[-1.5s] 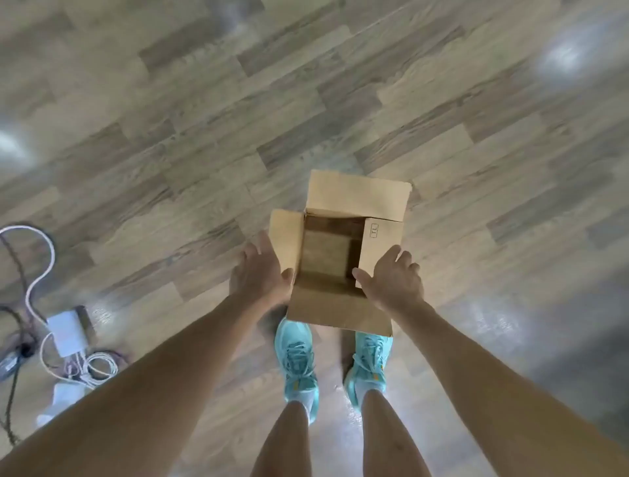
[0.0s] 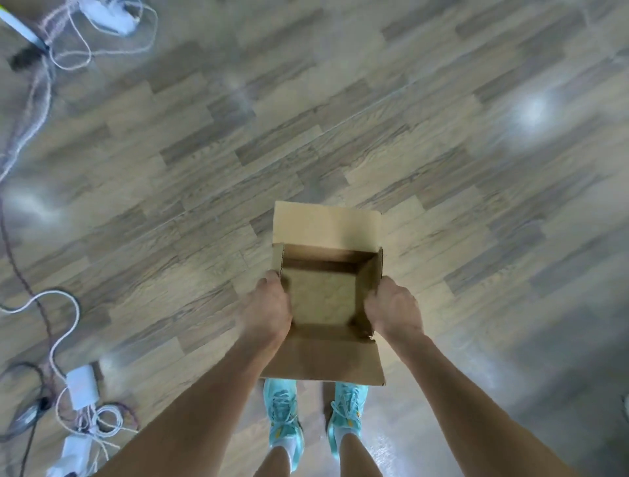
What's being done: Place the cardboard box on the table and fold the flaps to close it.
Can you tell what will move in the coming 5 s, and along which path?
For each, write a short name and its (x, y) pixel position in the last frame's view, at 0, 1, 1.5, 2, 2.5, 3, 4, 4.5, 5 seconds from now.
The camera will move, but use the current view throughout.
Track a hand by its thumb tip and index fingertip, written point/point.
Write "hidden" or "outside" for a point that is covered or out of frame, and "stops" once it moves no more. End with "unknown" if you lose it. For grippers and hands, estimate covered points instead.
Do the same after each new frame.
brown cardboard box: (325, 293) hidden hidden hidden hidden outside outside outside outside

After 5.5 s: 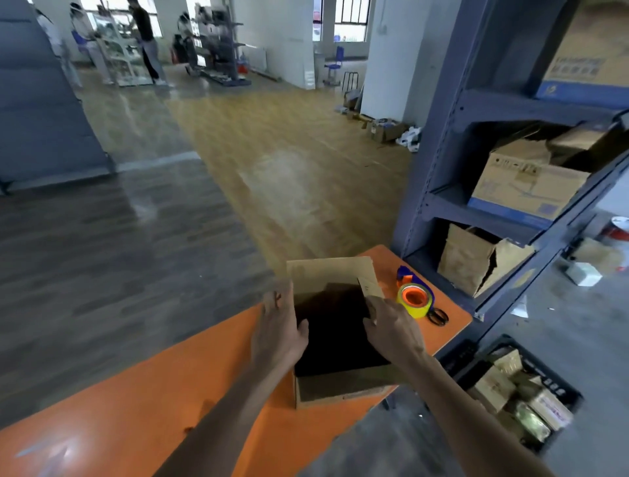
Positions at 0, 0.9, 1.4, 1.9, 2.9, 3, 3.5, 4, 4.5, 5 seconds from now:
brown cardboard box: (338, 332) (343, 320) (351, 327) (348, 332) (371, 348) (376, 352) (374, 356) (374, 359) (367, 350) (369, 349)
left hand: (307, 318)/(287, 275) (380, 311)/(352, 318) (419, 324)/(386, 308) (410, 326)/(381, 317) (408, 350)/(396, 332) (403, 346)/(396, 337) (403, 332)/(394, 328) (396, 340)/(386, 335) (403, 311)/(376, 314) (388, 302)/(382, 323)
right hand: (367, 318)/(367, 296) (383, 287)/(371, 274) (371, 274)/(355, 266) (370, 268)/(356, 274) (408, 290)/(397, 293) (411, 301)/(400, 302) (418, 298)/(411, 297) (388, 300)/(384, 275) (376, 300)/(361, 301) (370, 293)/(352, 287)

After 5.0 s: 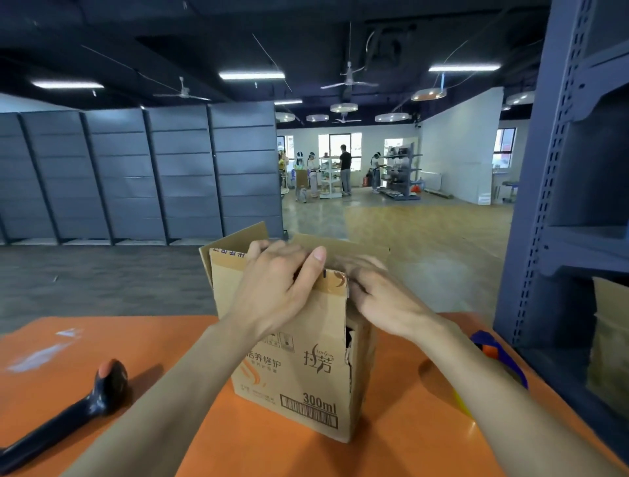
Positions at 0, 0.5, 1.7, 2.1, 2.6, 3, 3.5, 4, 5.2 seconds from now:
brown cardboard box: (298, 342) (297, 341) (298, 351) (298, 345) (307, 340) (304, 345) (304, 353) (297, 346) (305, 356)
left hand: (318, 246)/(306, 282) (243, 253)/(234, 235) (238, 309)/(244, 302) (258, 271)/(239, 250) (291, 276)/(269, 246) (272, 245)/(271, 257) (341, 315)/(332, 277) (320, 336)/(325, 279) (380, 331)/(352, 294)
right hand: (346, 280)/(324, 264) (321, 285)/(307, 274) (356, 278)/(341, 291) (343, 284)/(343, 260) (365, 294)/(343, 281) (367, 289)/(369, 259) (367, 287)/(346, 271) (361, 269)/(359, 263) unknown

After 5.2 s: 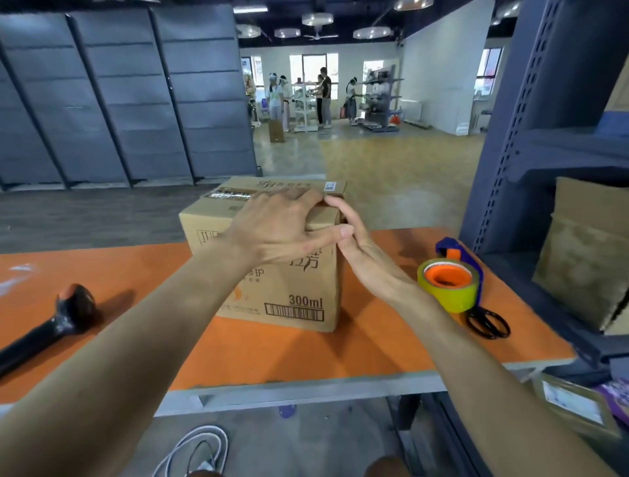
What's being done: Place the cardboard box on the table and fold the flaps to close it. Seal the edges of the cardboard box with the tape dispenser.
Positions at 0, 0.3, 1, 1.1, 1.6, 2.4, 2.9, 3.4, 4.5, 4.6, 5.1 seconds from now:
brown cardboard box: (273, 261) (273, 260) (271, 262) (273, 262) (294, 256) (295, 248) (291, 250) (288, 247) (284, 242) stops
orange and blue tape dispenser: (450, 278) (450, 278) (450, 278) (450, 278) (442, 290) (425, 244) (405, 244) (395, 239) (401, 271) (401, 272) (403, 292)
left hand: (348, 228)/(321, 200) (347, 227)/(346, 190) (366, 225)/(356, 192) (374, 223)/(357, 188) (395, 218)/(375, 187) (373, 210)/(371, 194) (360, 196)/(367, 189) (342, 196)/(353, 185) (354, 248)/(360, 256) (349, 246)/(357, 254) (337, 274)/(344, 282)

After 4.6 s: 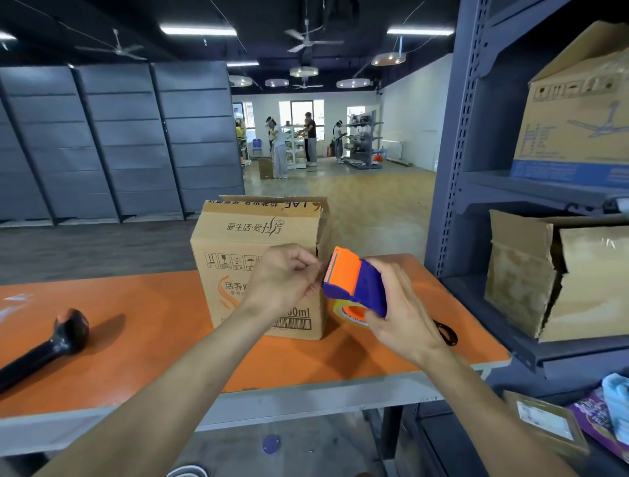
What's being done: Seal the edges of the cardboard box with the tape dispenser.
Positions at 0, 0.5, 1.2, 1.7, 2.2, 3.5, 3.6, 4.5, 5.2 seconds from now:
orange and blue tape dispenser: (355, 286) (352, 304) (351, 298) (357, 289) (341, 272) (338, 260) (339, 259) (344, 253) (349, 250)
left hand: (312, 266)/(318, 272) (304, 290)/(309, 296) (302, 290)/(304, 296) (293, 281)/(295, 286) (286, 258)/(283, 267) (296, 248)/(285, 256) (297, 247)/(285, 256) (307, 239)/(284, 224) (307, 244)/(286, 231)
right hand: (370, 308)/(362, 262) (362, 326)/(359, 276) (371, 319)/(360, 276) (372, 316)/(369, 267) (371, 288)/(357, 248) (378, 272)/(360, 232) (377, 270)/(359, 232) (378, 269)/(359, 228) (378, 264)/(361, 229)

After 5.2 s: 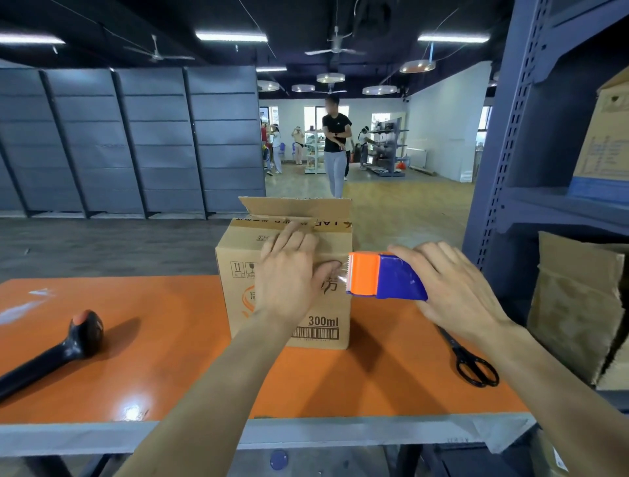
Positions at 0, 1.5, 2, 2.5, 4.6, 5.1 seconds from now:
right hand: (412, 287)/(395, 247) (393, 310)/(389, 256) (400, 305)/(389, 260) (398, 303)/(391, 258) unknown

